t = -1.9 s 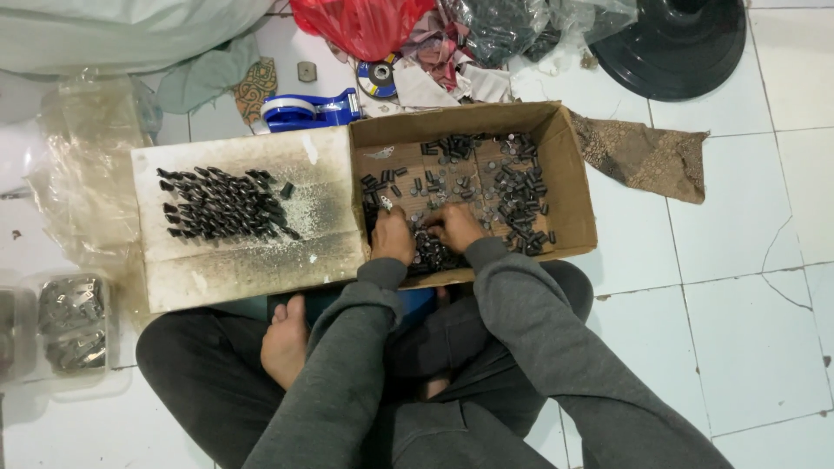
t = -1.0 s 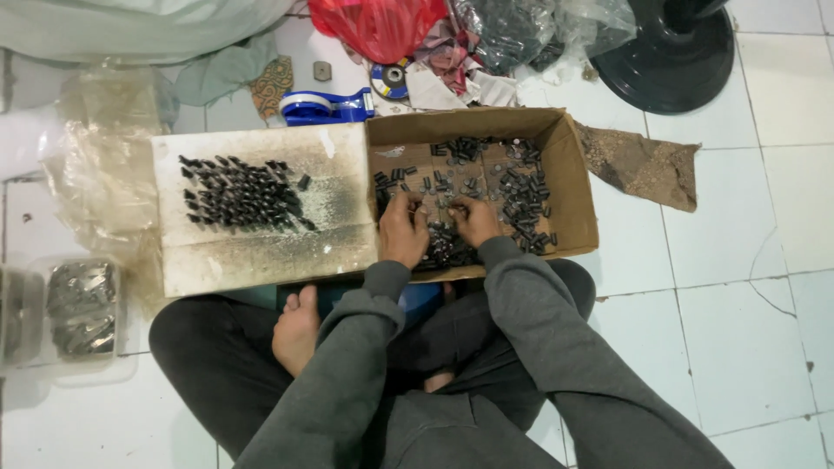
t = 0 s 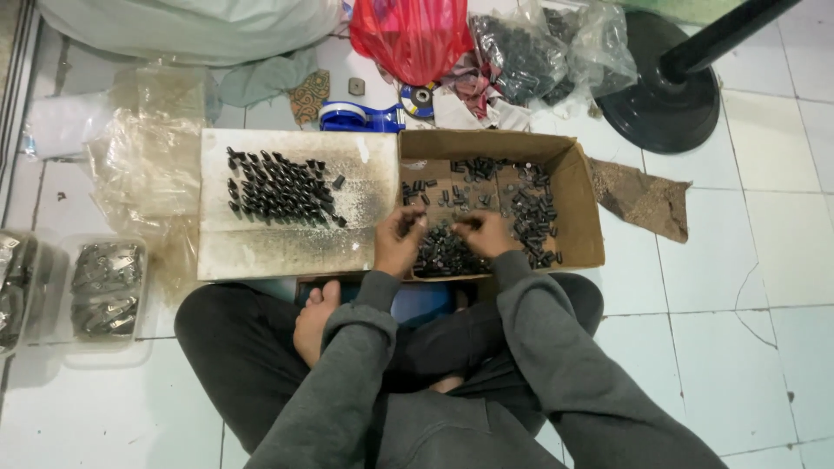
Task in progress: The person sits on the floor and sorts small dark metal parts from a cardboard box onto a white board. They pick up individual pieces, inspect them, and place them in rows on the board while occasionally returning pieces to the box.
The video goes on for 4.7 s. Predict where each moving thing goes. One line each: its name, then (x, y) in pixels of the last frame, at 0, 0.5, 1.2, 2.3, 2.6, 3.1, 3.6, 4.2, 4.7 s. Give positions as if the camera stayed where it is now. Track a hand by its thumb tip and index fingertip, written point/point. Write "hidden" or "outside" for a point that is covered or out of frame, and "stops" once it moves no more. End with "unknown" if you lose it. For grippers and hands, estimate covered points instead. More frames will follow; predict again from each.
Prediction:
small dark metal part: (456, 220) (444, 218) (427, 214) (412, 226) (411, 222) (390, 227) (354, 206) (342, 200) (345, 204)
left hand: (421, 217)/(423, 208) (417, 218)/(418, 210) (420, 219)/(421, 211) (409, 231)/(404, 226) (406, 228)/(402, 222) (377, 235)/(372, 234) (371, 247)/(364, 230) (375, 241)/(341, 204) (423, 244)/(428, 225)
right hand: (455, 224)/(458, 221) (451, 230)/(448, 226) (433, 215)/(433, 211) (417, 227)/(418, 226) (416, 224)/(411, 222) (388, 230)/(387, 225) (358, 204)/(349, 187) (353, 200)/(338, 170) (480, 219)/(479, 212)

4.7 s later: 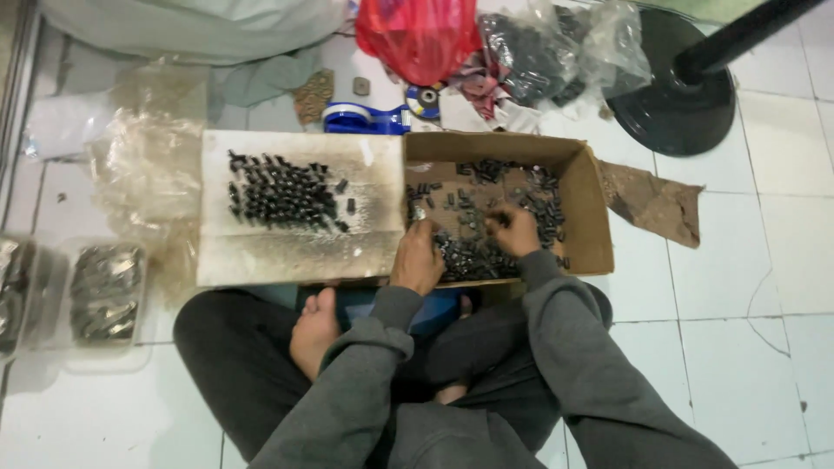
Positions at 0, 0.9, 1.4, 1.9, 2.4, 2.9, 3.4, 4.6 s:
small dark metal part: hidden hidden (480, 235) (489, 213) (462, 213) (457, 217) (446, 221) (347, 205)
left hand: (431, 246)/(436, 227) (439, 239)/(432, 242) (463, 253)/(466, 255) (455, 226)/(453, 218) (457, 219)/(453, 213) (456, 226)/(450, 220) (441, 229)/(440, 222) (365, 232)/(361, 216)
right hand: (489, 220)/(488, 213) (484, 240)/(492, 237) (484, 230)/(486, 224) (493, 210)/(492, 206) (472, 212)/(472, 206) (465, 220)/(464, 214) (457, 229)/(448, 219) (353, 206)/(347, 171)

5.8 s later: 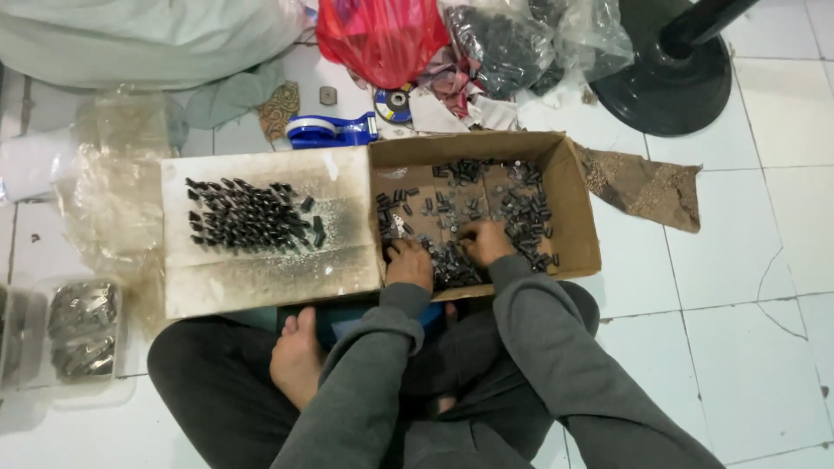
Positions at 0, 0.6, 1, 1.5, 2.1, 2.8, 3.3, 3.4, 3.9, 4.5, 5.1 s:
small dark metal part: hidden hidden hidden (445, 231) (454, 209) (411, 225) (391, 239) (388, 241) (383, 243) (378, 247) (307, 258)
left hand: (419, 263)/(406, 245) (410, 262)/(400, 236) (413, 259)/(403, 238) (414, 261)/(407, 239) (437, 232)/(432, 226) (396, 236)/(396, 225) (393, 246)/(382, 236) (391, 249)/(382, 238) (383, 255)/(377, 241) (380, 255)/(373, 247) (310, 271)/(296, 261)
right hand: (463, 240)/(459, 234) (445, 245)/(445, 240) (447, 236)/(446, 231) (450, 242)/(443, 232) (460, 206)/(459, 207) (417, 227)/(421, 217) (400, 240)/(398, 234) (401, 244)/(395, 239) (397, 254)/(391, 239) (383, 254)/(381, 247) (316, 261)/(318, 254)

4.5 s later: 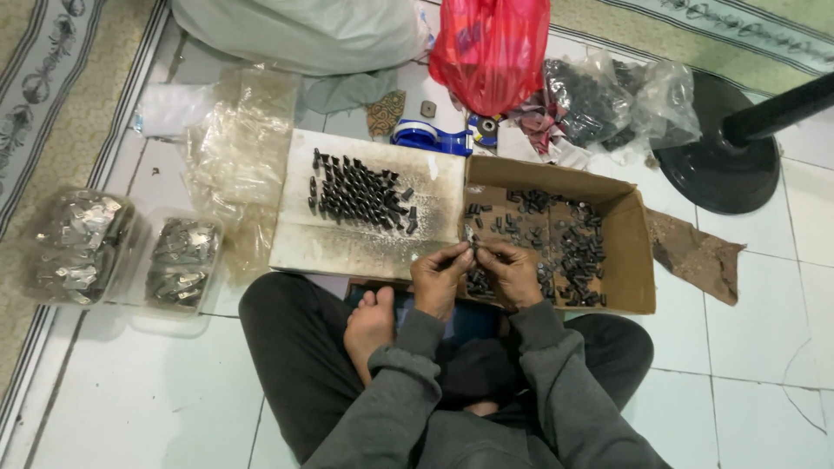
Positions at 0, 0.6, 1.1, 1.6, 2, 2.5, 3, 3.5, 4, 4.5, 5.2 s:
small dark metal part: (472, 244) (405, 240) (401, 239) (411, 243) hidden hidden hidden hidden hidden hidden hidden
small dark metal part: hidden hidden hidden hidden hidden hidden hidden hidden hidden (526, 254) (519, 233)
left hand: (473, 251)/(466, 243) (406, 252)/(395, 240) (398, 251)/(393, 253) (400, 259)/(396, 256) (488, 267)/(480, 241) (482, 249)/(480, 211) (488, 227)/(491, 221) (483, 224)/(481, 224) (470, 235)/(463, 237) (487, 241)/(481, 230) (492, 239)/(490, 231)
right hand: (475, 251)/(474, 244) (413, 244)/(414, 238) (406, 245)/(416, 252) (418, 250)/(425, 258) (543, 253)/(547, 250) (531, 224)/(530, 220) (521, 226)/(524, 216) (516, 260)/(518, 257) (513, 269)/(508, 267) (524, 256)/(523, 251) (523, 243)/(524, 236)

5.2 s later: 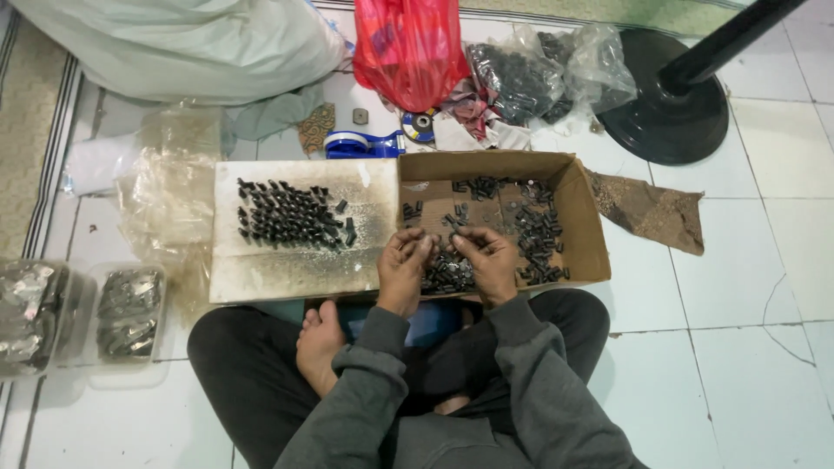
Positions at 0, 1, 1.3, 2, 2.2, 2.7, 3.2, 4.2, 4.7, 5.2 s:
small dark metal part: (452, 229) (409, 244) (408, 244) (365, 254) (350, 252) (343, 249) (342, 250) hidden hidden hidden
left hand: (427, 240)/(425, 232) (410, 251)/(402, 241) (412, 251)/(404, 241) (363, 266)/(361, 265) (351, 270)/(354, 272) (347, 269)/(350, 273) (346, 268)/(350, 272) (436, 274)/(435, 251) (439, 226)/(432, 206) (438, 218)/(425, 229)
right hand: (458, 239)/(459, 230) (418, 247)/(416, 243) (416, 248)/(411, 241) (370, 256)/(368, 248) (361, 258)/(354, 247) (357, 256)/(349, 248) (356, 259)/(348, 252) (497, 229)/(498, 223) (474, 222)/(471, 219) (474, 228)/(474, 224)

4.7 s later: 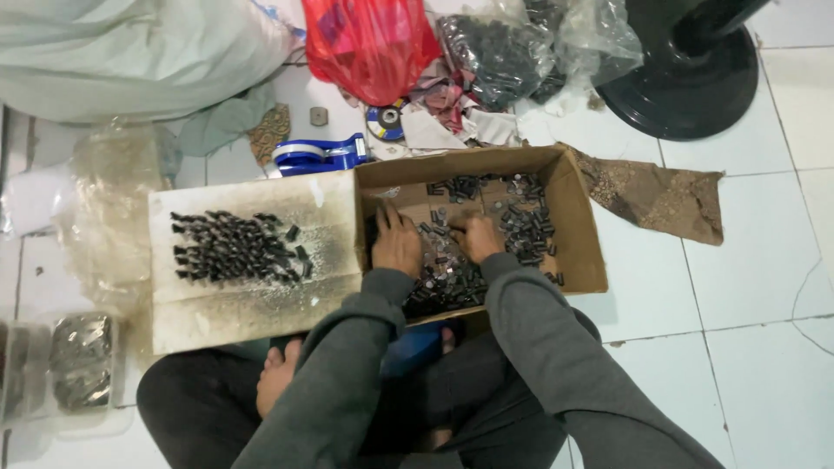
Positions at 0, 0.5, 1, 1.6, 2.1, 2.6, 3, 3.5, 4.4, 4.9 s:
small dark metal part: hidden hidden (464, 235) (466, 234) (434, 239) (400, 267) (386, 279) (380, 282) (346, 281) (293, 256)
left hand: (407, 243)/(400, 220) (411, 230)/(399, 240) (407, 255)/(407, 240) (414, 255)/(419, 251) (399, 258)/(404, 249) (389, 276)/(392, 268) (382, 282)/(384, 273) (371, 287)/(372, 275) (337, 290)/(329, 283) (308, 294)/(310, 286)
right hand: (452, 230)/(450, 225) (453, 236)/(454, 230) (459, 235)/(463, 232) (461, 236)/(464, 232) (442, 240)/(443, 236) (405, 273)/(408, 264) (393, 285)/(386, 279) (387, 289)/(384, 280) (356, 283)/(354, 276) (321, 254)/(317, 249)

